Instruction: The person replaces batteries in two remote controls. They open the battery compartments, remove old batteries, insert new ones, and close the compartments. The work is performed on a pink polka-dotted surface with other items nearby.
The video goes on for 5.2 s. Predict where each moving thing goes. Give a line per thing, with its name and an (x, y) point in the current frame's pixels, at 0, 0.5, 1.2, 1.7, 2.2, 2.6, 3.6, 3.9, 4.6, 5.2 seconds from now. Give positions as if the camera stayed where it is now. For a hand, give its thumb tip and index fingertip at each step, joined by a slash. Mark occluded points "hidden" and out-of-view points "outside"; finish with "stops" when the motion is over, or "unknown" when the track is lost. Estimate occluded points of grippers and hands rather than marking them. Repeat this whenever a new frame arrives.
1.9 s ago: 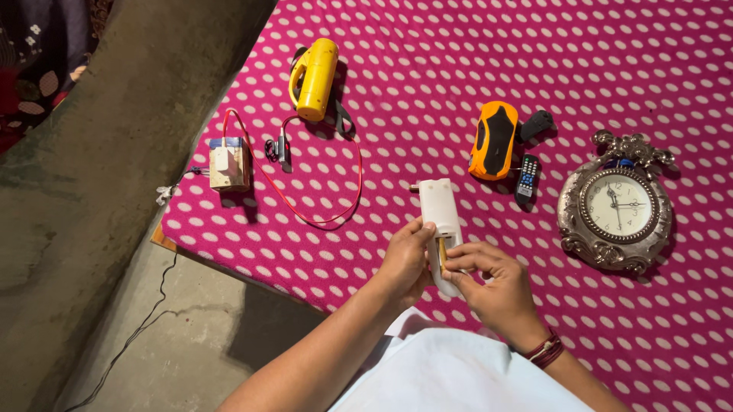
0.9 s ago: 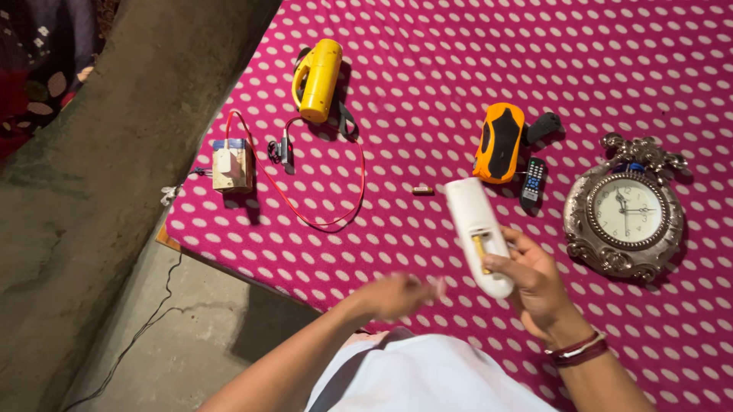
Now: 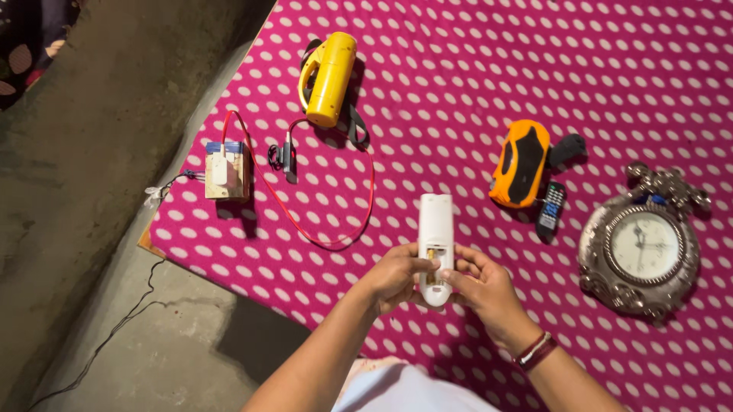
white remote control: (435, 247) (389, 227) (392, 213) (464, 266) (530, 323) (532, 321) (470, 283) (480, 290) (481, 294) (491, 288)
gold battery: (431, 264) (388, 243) (389, 229) (451, 285) (505, 347) (502, 342) (462, 301) (472, 310) (475, 312) (480, 309)
gold battery: (433, 211) (433, 211) (443, 250) (521, 294) hidden hidden (565, 359) (532, 371) outside outside
left hand: (432, 262)/(444, 254) (388, 240)/(401, 230) (396, 233)/(401, 215) (458, 303)/(450, 248) (522, 357)/(513, 302) (514, 349)/(514, 301) (466, 321)/(451, 265) (474, 331)/(461, 271) (473, 333)/(465, 275) (480, 326)/(479, 269)
right hand: (448, 273)/(450, 250) (450, 255)/(449, 242) (461, 256)/(458, 250) (520, 273)/(505, 263) (555, 330)/(527, 305) (557, 334)/(528, 306) (561, 306)/(555, 286) (525, 308)/(515, 289) (504, 337)/(495, 310) (515, 354)/(514, 327)

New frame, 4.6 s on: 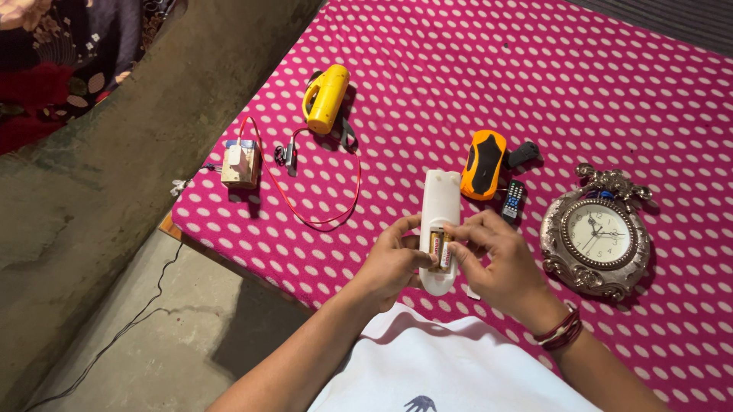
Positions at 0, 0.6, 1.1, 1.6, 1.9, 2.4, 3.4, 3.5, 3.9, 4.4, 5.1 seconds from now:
white remote control: (439, 230) (443, 216) (452, 216) (450, 219) (449, 219) (447, 217) (440, 229) (440, 229) (442, 228) (446, 231) (397, 241)
gold battery: (434, 246) (434, 235) (443, 236) (439, 239) (439, 239) (431, 235) (433, 248) (433, 248) (433, 249) (436, 250) (397, 254)
gold battery: (444, 252) (447, 239) (454, 242) (450, 244) (449, 244) (442, 237) (443, 251) (443, 251) (443, 253) (446, 255) (406, 253)
left hand: (431, 259)/(427, 220) (433, 243)/(435, 206) (441, 250)/(440, 205) (438, 250)/(439, 209) (438, 251)/(436, 208) (445, 253)/(434, 204) (432, 258)/(428, 216) (432, 257)/(428, 218) (432, 257)/(434, 219) (435, 267)/(439, 219) (401, 257)/(384, 236)
right hand: (450, 248)/(444, 228) (453, 247)/(449, 221) (457, 235)/(451, 231) (453, 238)/(450, 233) (461, 234)/(449, 232) (450, 238)/(444, 237) (452, 239)/(447, 245) (452, 240)/(447, 245) (454, 238)/(445, 240) (453, 238)/(446, 242) (472, 306)/(464, 283)

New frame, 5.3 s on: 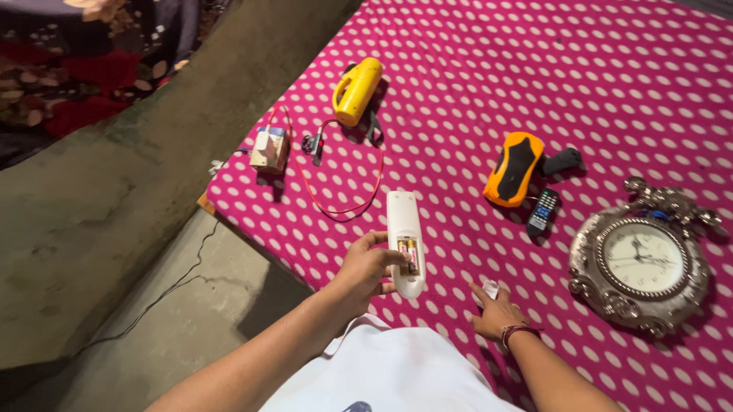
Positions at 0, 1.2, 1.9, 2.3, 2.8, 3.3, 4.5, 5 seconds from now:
white remote control: (405, 243) (417, 228) (432, 226) (433, 228) (433, 232) (443, 255) (438, 255) (421, 238)
gold battery: (403, 256) (414, 244) hidden hidden hidden hidden hidden (430, 262)
gold battery: (412, 256) (424, 244) hidden hidden hidden hidden hidden (438, 257)
white battery cover: (491, 290) (466, 224) (431, 244) (430, 251) (427, 261) (440, 277) (440, 285) (474, 257)
left hand: (407, 262)/(396, 239) (410, 249)/(406, 220) (413, 244)/(424, 215) (417, 241)/(426, 217) (433, 246)/(426, 223) (442, 254)/(440, 239) (433, 250)/(432, 242) (414, 244)/(411, 224)
right hand: (476, 322)/(476, 287) (481, 222)/(485, 196) (447, 240)/(440, 214) (443, 248)/(436, 222) (440, 255)/(440, 240) (449, 262)/(456, 268) (442, 280)/(445, 256) (506, 260)/(507, 247)

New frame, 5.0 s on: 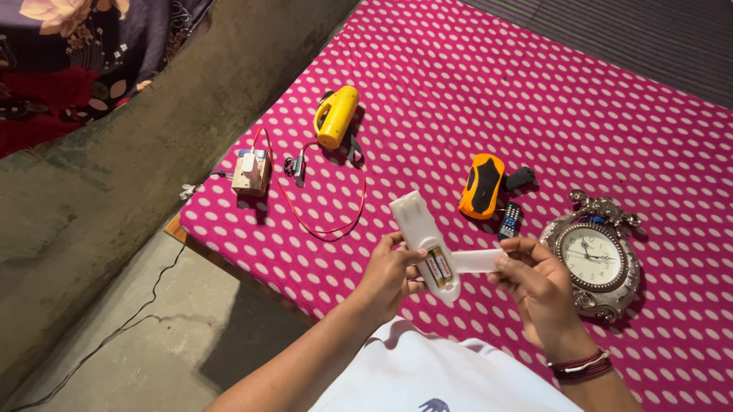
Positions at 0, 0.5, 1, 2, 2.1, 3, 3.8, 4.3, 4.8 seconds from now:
white remote control: (425, 247) (425, 246) (428, 243) (439, 240) (439, 240) (458, 241) (476, 247) (484, 256) (467, 265)
white battery cover: (478, 261) (460, 260) (455, 259) (459, 258) (459, 258) (467, 262) (479, 271) (486, 276) hidden
left hand: (421, 252)/(413, 236) (423, 253)/(421, 241) (426, 254)/(420, 235) (436, 251)/(424, 228) (435, 250)/(423, 228) (466, 255)/(455, 227) (485, 274)/(473, 241) (491, 284)/(478, 250) (475, 268)/(470, 247)
right hand: (506, 262)/(504, 251) (480, 276)/(478, 263) (462, 284)/(470, 256) (470, 283)/(475, 252) (469, 284)/(474, 253) (496, 279)/(476, 263) (502, 291)/(486, 277) (488, 297)/(487, 275) (482, 295)/(490, 274)

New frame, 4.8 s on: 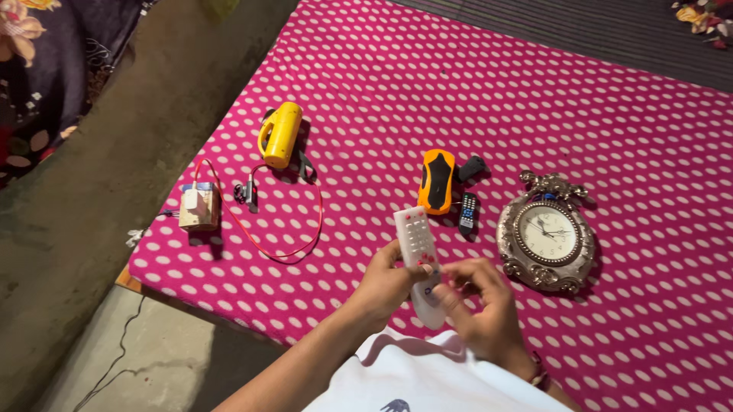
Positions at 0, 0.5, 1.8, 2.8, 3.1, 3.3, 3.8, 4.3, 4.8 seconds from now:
white remote control: (420, 265) (438, 279) (433, 280) (436, 281) (435, 283) (434, 283) (428, 284) (432, 284) (433, 267)
left hand: (429, 267)/(423, 246) (433, 274)/(432, 258) (432, 272)/(430, 256) (430, 275)/(427, 259) (430, 274)/(424, 258) (428, 275)/(424, 259) (425, 278)/(420, 259) (426, 278)/(422, 261) (428, 263)/(416, 233)
right hand: (437, 293)/(443, 271) (453, 279)/(447, 271) (447, 280)/(446, 269) (446, 283)/(441, 271) (445, 283)/(439, 272) (443, 283)/(438, 272) (440, 283)/(437, 274) (442, 283)/(437, 274) (436, 291)/(440, 259)

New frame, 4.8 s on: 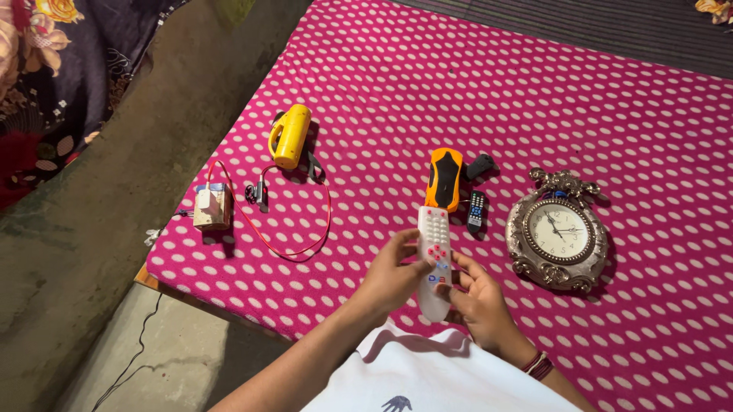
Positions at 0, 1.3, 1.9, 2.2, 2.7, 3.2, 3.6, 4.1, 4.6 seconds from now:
white remote control: (434, 263) (513, 186) (507, 173) stops
black remote control: (476, 213) (476, 213) (476, 213) (476, 213) (470, 215) (513, 136) (527, 179) (561, 279) (588, 333)
left hand: (434, 260)/(422, 230) (447, 198)/(438, 195) (472, 185)/(463, 186) (460, 191)/(449, 193) (450, 203)/(446, 206) (493, 198)/(488, 194) (479, 218)/(498, 231) (506, 268)/(523, 275) (524, 294)/(539, 298)
right hand: (442, 288)/(447, 256) (507, 219)/(510, 214) (497, 216)/(503, 205) (486, 223)/(491, 212) (456, 243)/(463, 249) (489, 200)/(498, 196) (513, 236)/(510, 216) (535, 305)/(532, 274) (547, 319)/(539, 301)

